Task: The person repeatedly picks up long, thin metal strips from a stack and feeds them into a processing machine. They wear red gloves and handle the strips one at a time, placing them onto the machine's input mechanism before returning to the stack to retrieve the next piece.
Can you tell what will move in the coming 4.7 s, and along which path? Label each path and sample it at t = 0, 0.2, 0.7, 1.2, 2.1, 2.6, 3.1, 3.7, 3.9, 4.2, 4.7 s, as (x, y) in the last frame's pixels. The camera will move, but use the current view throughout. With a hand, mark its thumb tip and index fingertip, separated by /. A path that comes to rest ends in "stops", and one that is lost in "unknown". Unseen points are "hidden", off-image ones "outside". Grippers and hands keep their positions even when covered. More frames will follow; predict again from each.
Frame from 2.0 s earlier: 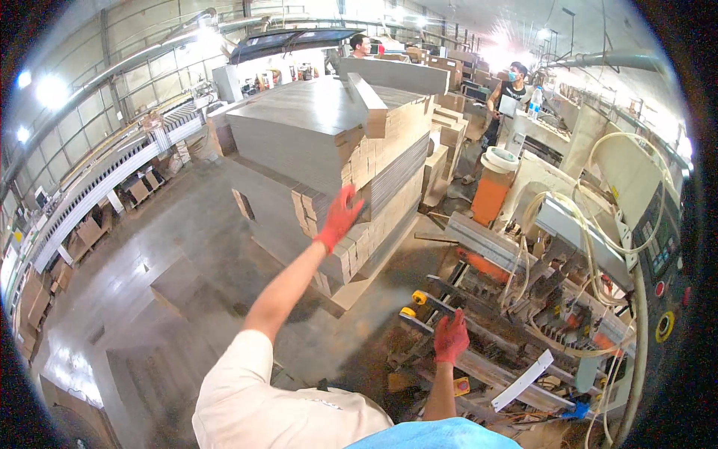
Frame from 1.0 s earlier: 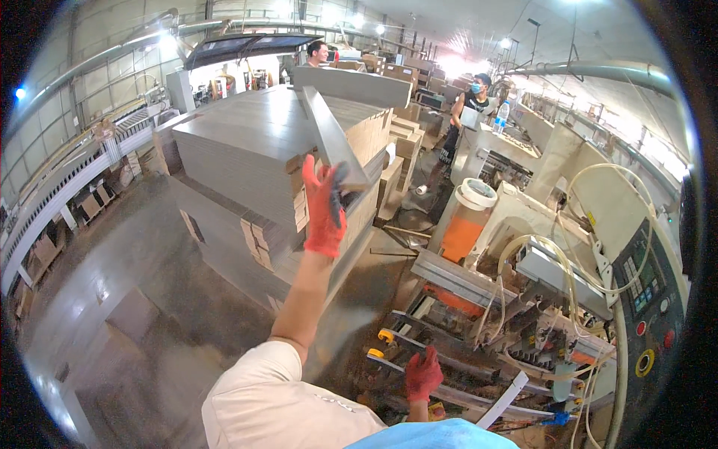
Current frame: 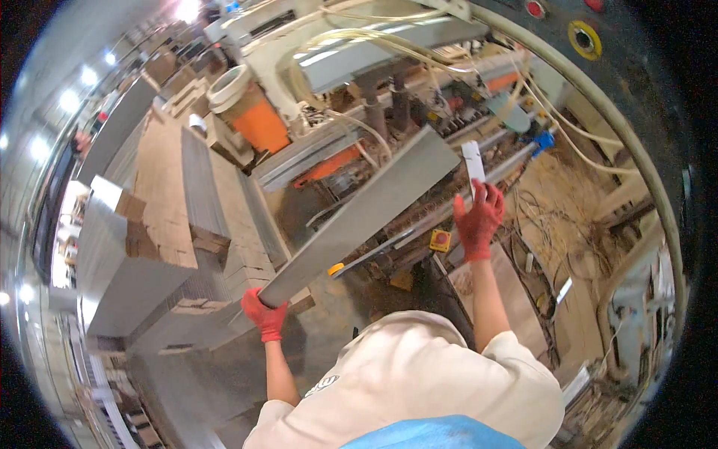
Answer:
long gray strip: (350, 226) (343, 241) (304, 247) (332, 218) (310, 211) (305, 212) (307, 210) (319, 202) stops
short white board: (476, 175) (479, 184) (497, 201) (483, 204) (454, 189) (451, 183) (455, 186) (451, 184) stops
left hand: (283, 294)/(262, 288) (283, 286)/(267, 274) (291, 263)/(278, 245) (292, 256)/(279, 239) (286, 239)/(272, 227) stops
right hand: (460, 196)/(476, 181) (474, 204)/(490, 191) (495, 230)/(494, 218) (485, 233)/(493, 215) (463, 214)/(469, 193) (461, 203)/(465, 191) (462, 206)/(468, 192) (462, 207)/(465, 196) (462, 205)/(464, 194) (461, 206)/(464, 197) (457, 215)/(464, 199)

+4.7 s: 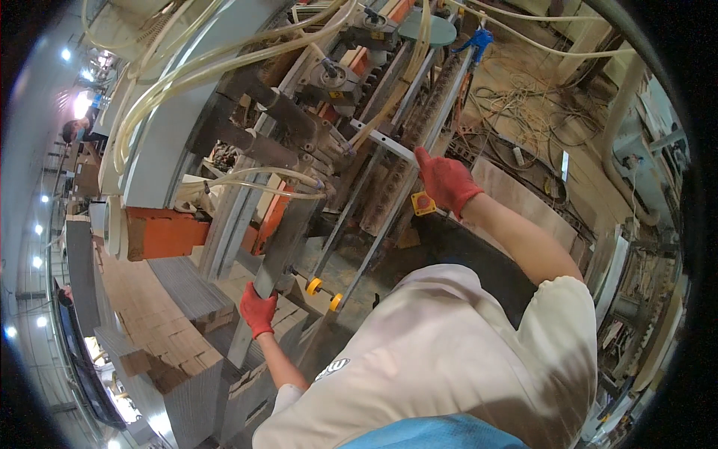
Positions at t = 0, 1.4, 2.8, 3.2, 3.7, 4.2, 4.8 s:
long gray strip: (283, 247) (276, 250) (387, 321) (384, 359) (428, 417) (488, 443) (494, 443)
short white board: (395, 147) (391, 145) (429, 138) stops
left hand: (274, 290)/(258, 287) (272, 286)/(251, 277) (366, 391)/(363, 403) (435, 408)/(424, 424) (493, 376)/(493, 389) (516, 406)/(524, 406) (524, 413)/(535, 413)
right hand: (426, 176)/(424, 154) (418, 165)/(417, 151) (386, 287)/(380, 279) (396, 335)/(365, 344) (375, 439)/(369, 438) (437, 383)/(436, 382) (420, 332)/(420, 329)

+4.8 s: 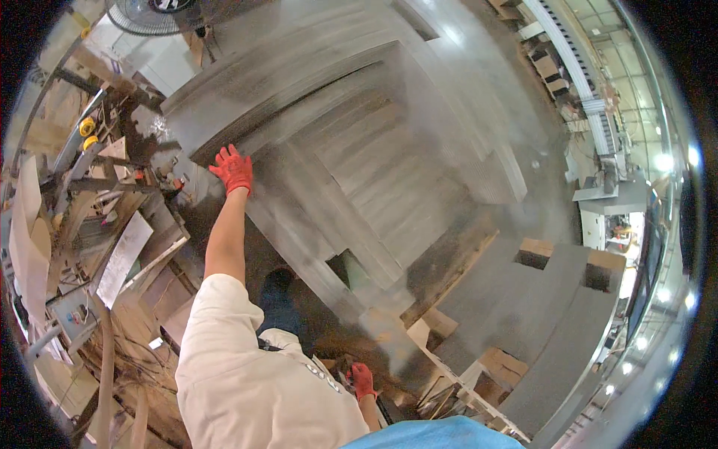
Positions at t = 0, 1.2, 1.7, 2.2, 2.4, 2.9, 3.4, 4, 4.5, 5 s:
long gray strip: hidden (546, 435) (546, 435) (546, 435) (546, 435) (549, 434) outside outside outside (386, 445)
left hand: (249, 159)/(230, 147) (354, 291)/(359, 280) (361, 338)/(364, 328) (481, 432)/(490, 428) outside (535, 442)/(539, 440) outside outside (431, 430)/(441, 438) (420, 431)/(427, 437)
right hand: (352, 364)/(351, 364) (358, 388)/(357, 385) outside outside outside outside outside outside outside outside

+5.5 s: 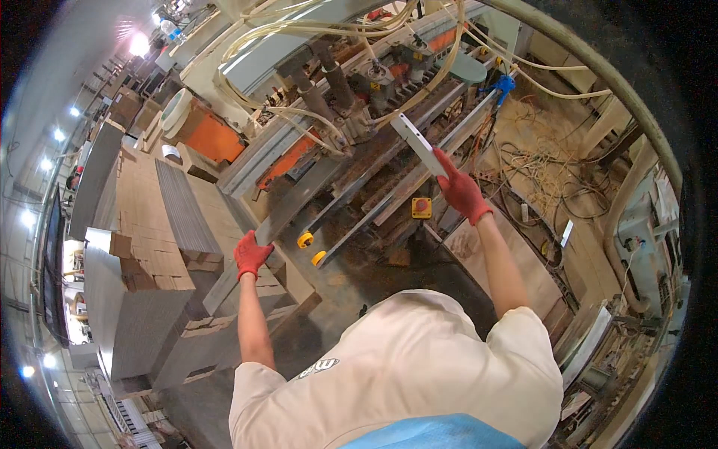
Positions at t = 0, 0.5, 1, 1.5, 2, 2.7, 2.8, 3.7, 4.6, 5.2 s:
long gray strip: (292, 203) (290, 203) (289, 211) (281, 222) (278, 219) (277, 219) (279, 218) (286, 214) (277, 218) (327, 283)
short white board: (423, 149) (417, 146) (417, 143) (416, 140) (427, 135) hidden hidden (424, 139) (446, 138) (441, 141)
left hand: (272, 244)/(257, 237) (270, 237)/(258, 230) (272, 238)/(259, 231) (276, 241)/(262, 231) (279, 233)/(267, 224) (278, 235)/(267, 226) (278, 235)/(266, 226) (277, 234)/(263, 225) (272, 236)/(261, 223) (307, 332)/(290, 326)
right hand: (441, 177)/(438, 146) (438, 165)/(426, 141) (437, 164)/(428, 140) (441, 154)/(429, 142) (437, 151)/(440, 128) (408, 153)/(406, 132) (409, 153)/(406, 133) (437, 148)/(439, 143) (452, 140)/(447, 145) (404, 207)/(401, 197)

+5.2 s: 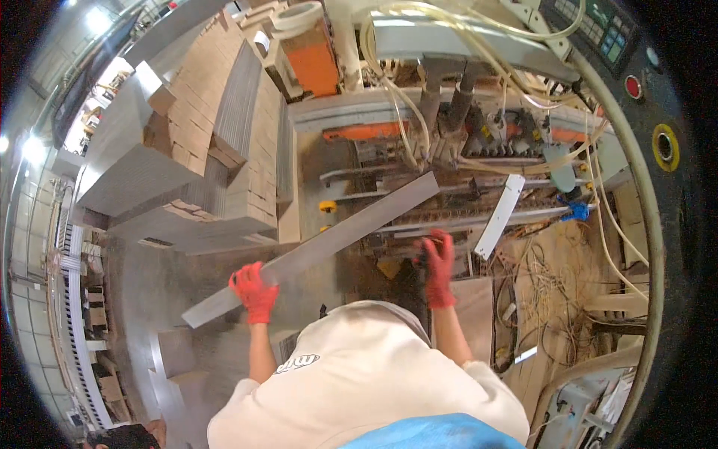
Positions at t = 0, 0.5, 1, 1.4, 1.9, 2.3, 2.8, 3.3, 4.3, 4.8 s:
long gray strip: (317, 247) (307, 322) (288, 392) (277, 447) outside (271, 447) hidden hidden hidden hidden
left hand: (273, 278)/(263, 265) (272, 384)/(256, 383) (348, 421)/(341, 434) outside outside outside (330, 439)/(337, 439) (334, 373)/(330, 370) (319, 332)/(321, 333) (269, 276)/(255, 279)
right hand: (429, 242)/(433, 231) (338, 245)/(333, 242) (278, 305)/(276, 303) (283, 364)/(281, 361) (297, 388)/(294, 385) (316, 385)/(313, 382) (328, 370)/(324, 366) (345, 213)/(348, 203) (362, 189)/(365, 173) (355, 209)/(369, 212)

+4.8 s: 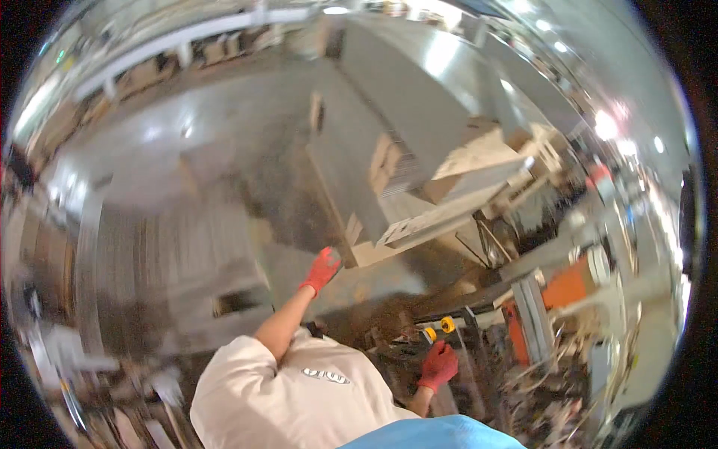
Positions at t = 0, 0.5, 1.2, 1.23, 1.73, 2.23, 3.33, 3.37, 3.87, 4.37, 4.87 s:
long gray strip: (508, 107) (508, 107) (513, 134) (513, 141) (486, 176) (421, 328) (455, 278) (455, 279) (456, 281) stops
short white board: hidden outside outside outside outside outside (464, 447) (464, 446) (475, 436) (478, 429) (482, 424)
left hand: (340, 264)/(330, 247) (521, 145)/(518, 118) (519, 167)/(523, 170) (525, 169)/(530, 175) (482, 236)/(486, 235) (399, 293)/(414, 272) (450, 275)/(457, 259) (451, 275)/(458, 259) stops
right hand: (443, 341)/(440, 352) (438, 345)/(435, 354) (436, 346)/(431, 355) (435, 346)/(431, 355) (445, 346)/(443, 349) (453, 394)/(459, 399) (438, 447)/(454, 447) (437, 445)/(454, 445) (441, 440)/(466, 441) (452, 432)/(478, 427) (450, 433)/(479, 428)

